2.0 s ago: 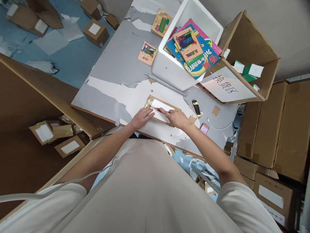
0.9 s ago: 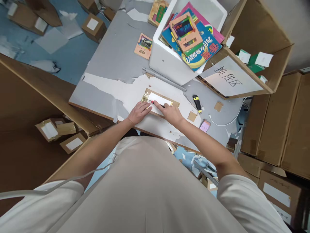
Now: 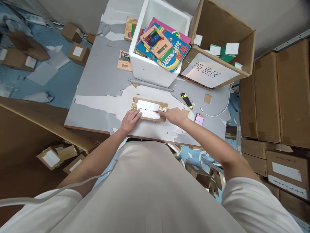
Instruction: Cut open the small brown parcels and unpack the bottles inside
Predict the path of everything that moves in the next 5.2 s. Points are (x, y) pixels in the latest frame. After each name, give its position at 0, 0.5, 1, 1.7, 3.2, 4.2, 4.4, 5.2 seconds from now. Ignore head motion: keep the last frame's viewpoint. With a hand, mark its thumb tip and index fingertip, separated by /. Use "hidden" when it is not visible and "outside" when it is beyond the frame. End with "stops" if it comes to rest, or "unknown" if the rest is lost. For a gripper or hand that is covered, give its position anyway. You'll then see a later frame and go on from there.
red and black utility knife: (164, 113) (187, 120) (174, 124) (175, 128) (171, 121) (164, 120) (156, 134) (168, 121)
left hand: (140, 118)/(142, 115) (141, 120)/(143, 115) (151, 120)/(151, 100) (151, 118)/(150, 98) (151, 119)/(150, 98) (140, 111)/(137, 98) (143, 94)/(145, 88) (141, 119)/(143, 97)
right hand: (169, 114)/(158, 111) (190, 125)/(184, 116) (175, 126)/(175, 116) (176, 132)/(174, 123) (174, 127)/(171, 117) (160, 123)/(161, 121) (156, 133)/(156, 132) (167, 124)/(171, 114)

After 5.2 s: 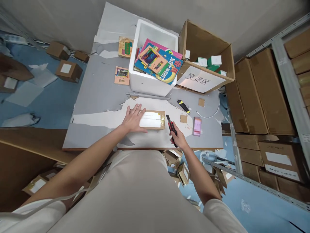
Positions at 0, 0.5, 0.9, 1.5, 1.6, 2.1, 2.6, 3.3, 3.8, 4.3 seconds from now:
small brown cardboard parcel: (148, 120) (149, 121) (149, 120) (149, 121) (149, 120) (149, 128) (149, 127) (155, 118) stops
red and black utility knife: (171, 129) (166, 125) (168, 130) (177, 128) (174, 127) (170, 123) (170, 136) (175, 116) (154, 118) (153, 117)
left hand: (146, 131)/(145, 109) (148, 132)/(146, 111) (149, 131)/(145, 111) (149, 132)/(142, 111) (145, 133)/(134, 112) (134, 125)/(134, 127) (135, 140)/(133, 131) (146, 125)/(143, 119) (147, 128)/(150, 124) (147, 127)/(149, 124)
right hand: (171, 132)/(174, 122) (169, 135)/(169, 122) (170, 137)/(169, 124) (174, 135)/(178, 126) (172, 130)/(173, 127) (165, 126)/(168, 126) (165, 140)/(167, 135) (171, 119)/(173, 118) (160, 122)/(148, 116) (159, 121)/(148, 117)

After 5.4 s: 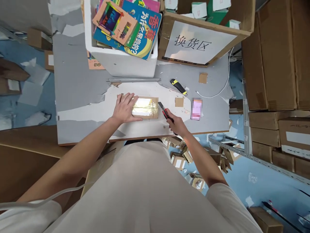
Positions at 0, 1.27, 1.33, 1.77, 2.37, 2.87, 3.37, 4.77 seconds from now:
small brown cardboard parcel: (140, 107) (138, 102) (136, 102) (133, 109) stops
red and black utility knife: (167, 115) (174, 123) (169, 120) (147, 115) (151, 123) (159, 113) (161, 116) (160, 121)
left hand: (142, 119)/(138, 96) (143, 112)/(131, 93) (140, 109)/(125, 93) (124, 116)/(121, 107) (122, 101)/(117, 96) (132, 115)/(126, 96) (135, 119)/(127, 98) (137, 118)/(126, 97)
right hand: (167, 120)/(166, 109) (170, 125)/(173, 114) (167, 120)/(170, 112) (147, 115)/(149, 112) (152, 119)/(155, 116) (159, 114)/(163, 103) (161, 118)/(162, 106) (161, 123)/(158, 110)

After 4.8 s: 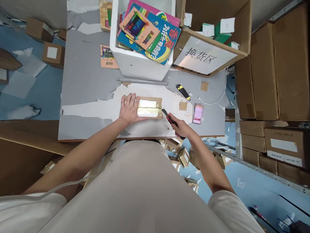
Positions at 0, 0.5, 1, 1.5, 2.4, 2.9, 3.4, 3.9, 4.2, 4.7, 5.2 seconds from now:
small brown cardboard parcel: (145, 107) (145, 106) (146, 106) (145, 105) (143, 102) (146, 106) (148, 106) (148, 109) (148, 107) (148, 107) (147, 85)
red and black utility knife: (171, 120) (170, 124) (177, 125) (173, 120) (172, 124) stops
green and white product box: hidden hidden hidden hidden (142, 105) (142, 105) (142, 105) (142, 105) (145, 105) (131, 105) (152, 127)
left hand: (148, 117)/(139, 96) (148, 118)/(139, 97) (141, 114)/(136, 98) (141, 127)/(143, 115) (127, 122)/(130, 95) (124, 116)/(128, 96) (142, 114)/(141, 114) (135, 121)/(123, 97) (135, 121)/(122, 97) (136, 123)/(126, 102) (134, 94)/(128, 81)
right hand: (170, 123)/(167, 111) (169, 128)/(168, 116) (176, 130)/(181, 122) (171, 119)/(176, 111) (152, 112)/(148, 101) (154, 125)/(153, 122) (155, 113)/(155, 112) (166, 111)/(161, 110) (134, 115)/(126, 103) (138, 112)/(133, 103) (156, 134)/(157, 126)

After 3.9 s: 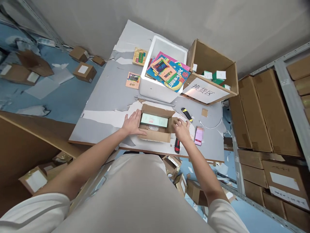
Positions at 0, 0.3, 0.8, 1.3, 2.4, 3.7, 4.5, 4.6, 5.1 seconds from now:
small brown cardboard parcel: (156, 124) (156, 122) (155, 123) (159, 105) stops
green and white product box: (155, 120) (157, 119) (147, 118) (164, 138) (162, 139) (159, 135) (160, 132) stops
left hand: (146, 133)/(140, 111) (146, 132)/(139, 111) (147, 134)/(142, 115) (151, 110)/(148, 100) (162, 146)/(160, 131) (161, 142)/(159, 129) (158, 144)/(159, 129) (158, 144)/(159, 129) (161, 135)/(160, 124)
right hand: (174, 127)/(170, 126) (146, 127)/(141, 116) (150, 124)/(148, 116) (165, 146)/(167, 138) (162, 143)/(159, 132) (161, 140)/(156, 130) (165, 138)/(159, 133) (166, 142)/(159, 137) (168, 138)/(165, 140)

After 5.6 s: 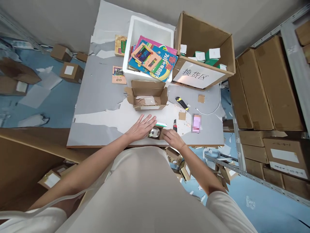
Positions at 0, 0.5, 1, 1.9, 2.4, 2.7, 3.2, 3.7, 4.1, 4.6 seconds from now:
green and white product box: (156, 131) (157, 131) (153, 132) (153, 137) (155, 140) (155, 140) (155, 140) (155, 140) (155, 140) (152, 138)
light green bottle: (155, 133) (155, 133) (153, 132) (164, 119) (164, 119) (165, 118) (164, 125) (152, 129) (156, 133) (162, 127)
left hand: (148, 130)/(156, 122) (152, 135)/(156, 131) (155, 143)/(154, 125) (158, 139)/(143, 115) (148, 144)/(153, 129) (158, 146)/(148, 123) (141, 143)/(152, 132) (130, 151)/(140, 135) (130, 151)/(148, 141) (153, 143)/(151, 128)
right hand: (165, 137)/(161, 138) (166, 136)/(162, 136) (157, 136)/(150, 132) (182, 114)/(185, 102) (197, 116)/(190, 100) (191, 109)/(188, 99) (184, 125)/(184, 105) (169, 132)/(170, 111) (169, 141)/(168, 115) (171, 131)/(182, 119)

